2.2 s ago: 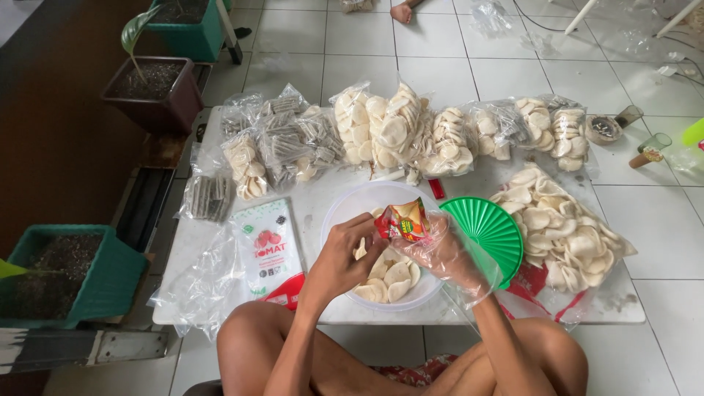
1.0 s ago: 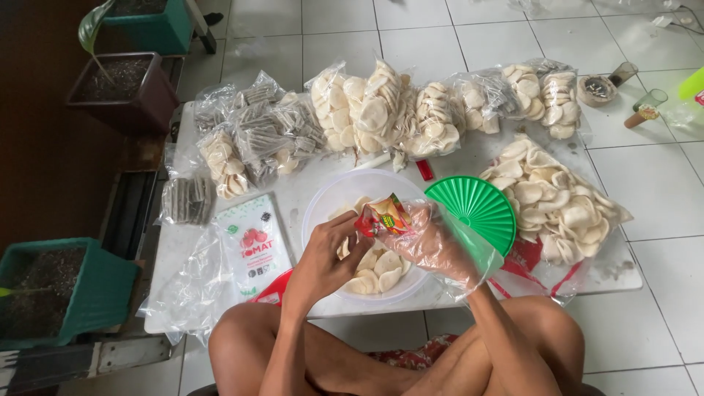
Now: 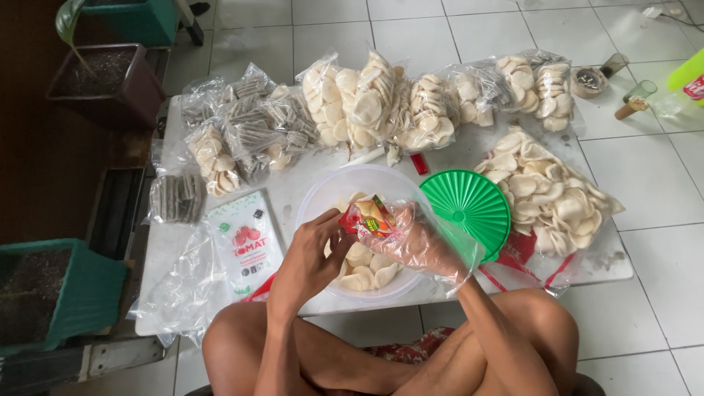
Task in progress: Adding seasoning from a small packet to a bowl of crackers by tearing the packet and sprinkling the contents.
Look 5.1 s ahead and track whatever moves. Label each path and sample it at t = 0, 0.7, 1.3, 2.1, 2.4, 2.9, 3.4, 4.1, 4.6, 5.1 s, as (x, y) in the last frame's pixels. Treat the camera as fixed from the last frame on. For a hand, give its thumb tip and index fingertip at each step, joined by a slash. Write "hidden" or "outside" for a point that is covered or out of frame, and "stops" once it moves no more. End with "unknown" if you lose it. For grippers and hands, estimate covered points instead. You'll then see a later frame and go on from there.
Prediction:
small red seasoning packet: (368, 218) (375, 205) (371, 214) (379, 206) (375, 209) (391, 208) (371, 203) (383, 200) (412, 178) (394, 192)
translucent plastic bowl of crackers: (363, 232) (363, 232) (363, 232) (363, 232) (363, 232) (363, 232) (363, 232) (363, 232) (367, 247) (367, 232)
left hand: (354, 235)/(353, 246) (358, 217)/(349, 235) (358, 226)/(348, 243) (364, 218)/(360, 235) (357, 218)/(358, 235) (372, 219)/(367, 233) (345, 214)/(342, 225) (329, 213)/(309, 185) (310, 223)/(314, 179) (306, 208)/(293, 178)
right hand: (362, 235)/(382, 225) (365, 224)/(371, 214) (365, 237)/(374, 219) (369, 222)/(371, 207) (368, 227)/(371, 215) (372, 225)/(405, 204) (361, 224)/(383, 215) (367, 223)/(373, 213) (399, 191)/(400, 189) (376, 206)/(385, 214)

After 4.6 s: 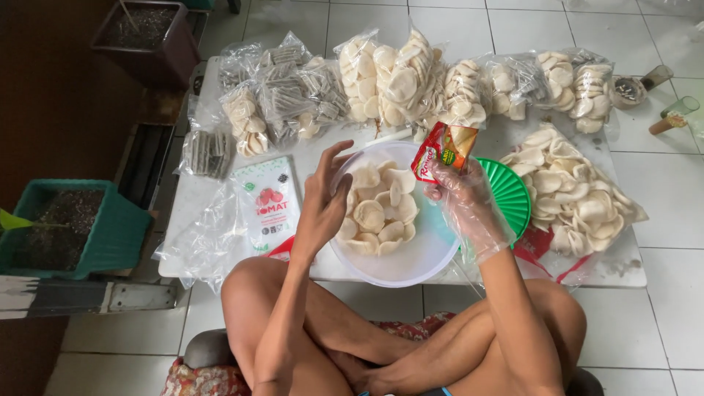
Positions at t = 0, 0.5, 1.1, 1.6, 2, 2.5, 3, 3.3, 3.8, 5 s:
small red seasoning packet: (444, 152) (426, 162) (422, 163) (403, 177) (405, 173) (391, 171) (414, 180) (412, 174) (404, 162) (408, 165)
left hand: (344, 180)/(354, 138) (338, 170)/(329, 140) (383, 199)/(386, 159) (389, 185)/(385, 185) (385, 185)/(380, 187) (370, 179)/(368, 180) (392, 187)/(391, 184) (391, 185)/(389, 185) (388, 188)/(384, 188) (391, 185)/(384, 192)
right hand: (430, 163)/(431, 162) (407, 174)/(415, 182) (395, 180)/(407, 187) (390, 200)/(406, 191) (392, 190)/(407, 183) (371, 188)/(390, 180) (405, 204)/(433, 186) (399, 195)/(432, 169) (390, 173)/(415, 180) (400, 172)/(421, 177)

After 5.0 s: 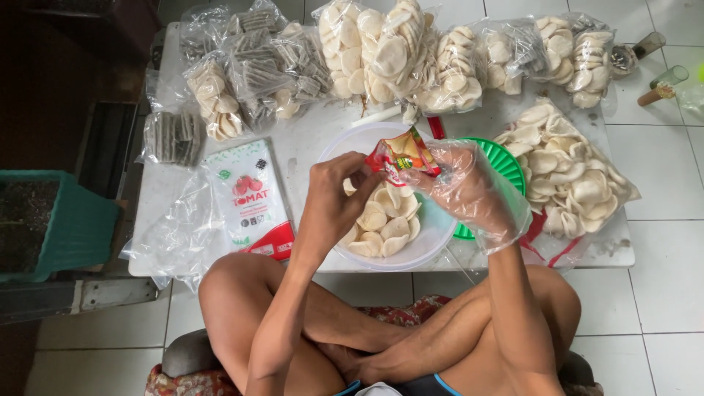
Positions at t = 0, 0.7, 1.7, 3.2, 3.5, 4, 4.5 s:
small red seasoning packet: (403, 155) (395, 170) (394, 161) (406, 162) (394, 172) (398, 184) (417, 171)
left hand: (383, 177)/(375, 185) (370, 187)/(363, 195) (370, 171)/(364, 180) (388, 178)/(377, 189) (374, 184)/(365, 192) (374, 202)/(368, 211) (395, 188)/(387, 198)
right hand: (393, 164)/(418, 170) (387, 187)/(408, 185) (387, 173)/(410, 166) (387, 175)/(409, 151) (381, 188)/(409, 160) (395, 204)/(421, 182) (400, 188)/(430, 156)

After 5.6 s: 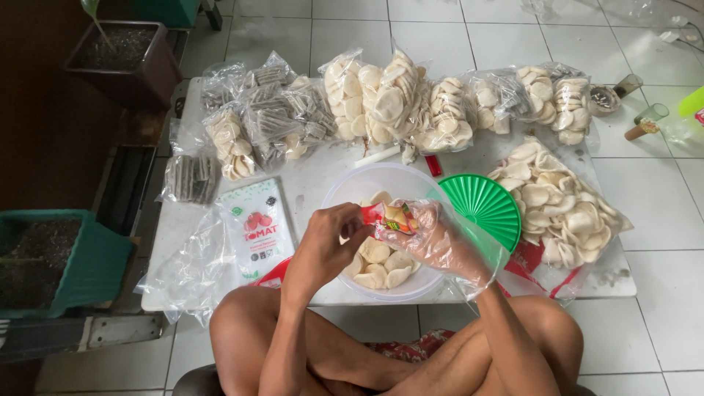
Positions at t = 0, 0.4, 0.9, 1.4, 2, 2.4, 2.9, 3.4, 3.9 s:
small red seasoning packet: (391, 219) (413, 214) (404, 209) (395, 210) (413, 212) (405, 208) (394, 218) (410, 216) (409, 208)
left hand: (367, 233)/(364, 236) (399, 233)/(393, 236) (389, 224)/(381, 231) (377, 229)/(369, 236) (392, 222)/(389, 225) (388, 225)/(379, 231) (370, 234)/(368, 238) (388, 227)/(383, 232) (388, 218)/(381, 228)
right hand: (387, 224)/(405, 205) (407, 226)/(425, 205) (397, 225)/(417, 202) (363, 226)/(388, 206) (400, 231)/(431, 206) (380, 228)/(404, 204) (369, 235)/(394, 209) (379, 234)/(406, 208) (392, 225)/(418, 200)

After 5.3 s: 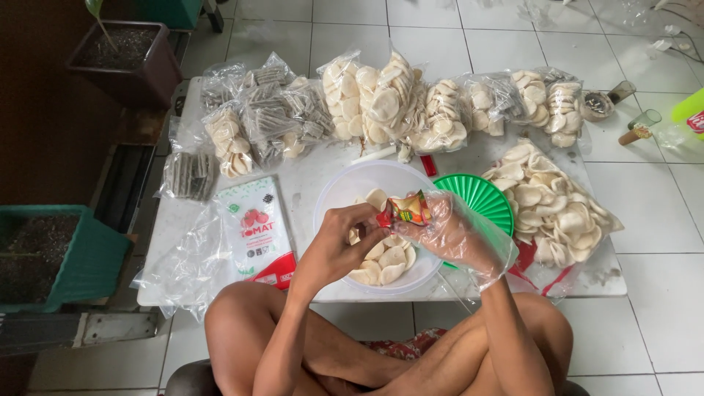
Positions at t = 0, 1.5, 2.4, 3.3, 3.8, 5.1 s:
left hand: (384, 232)/(377, 238) (375, 219)/(369, 223) (391, 230)/(384, 238) (372, 212)/(366, 220) (376, 225)/(368, 230) (370, 209)/(367, 213)
right hand: (387, 229)/(412, 210) (388, 231)/(413, 211) (388, 222)/(416, 205) (380, 221)/(403, 196) (389, 237)/(412, 208) (378, 224)/(408, 203)

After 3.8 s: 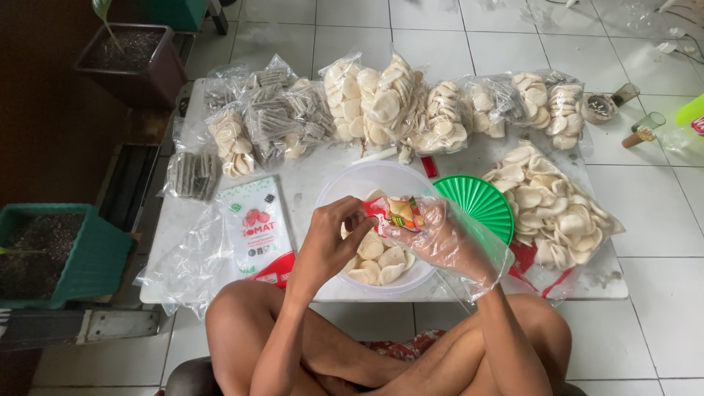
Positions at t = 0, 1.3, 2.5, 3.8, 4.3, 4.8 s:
small red seasoning packet: (394, 215) (391, 201) (413, 208) (397, 202) (395, 213) (407, 206)
left hand: (373, 223)/(365, 228) (368, 208)/(365, 211) (394, 226)/(387, 232) (378, 202)/(369, 212) (374, 218)/(366, 225) (388, 217)/(382, 226)
right hand: (387, 235)/(409, 207) (377, 222)/(406, 202) (401, 231)/(426, 204) (385, 215)/(397, 206) (375, 227)/(402, 206) (396, 230)/(418, 196)

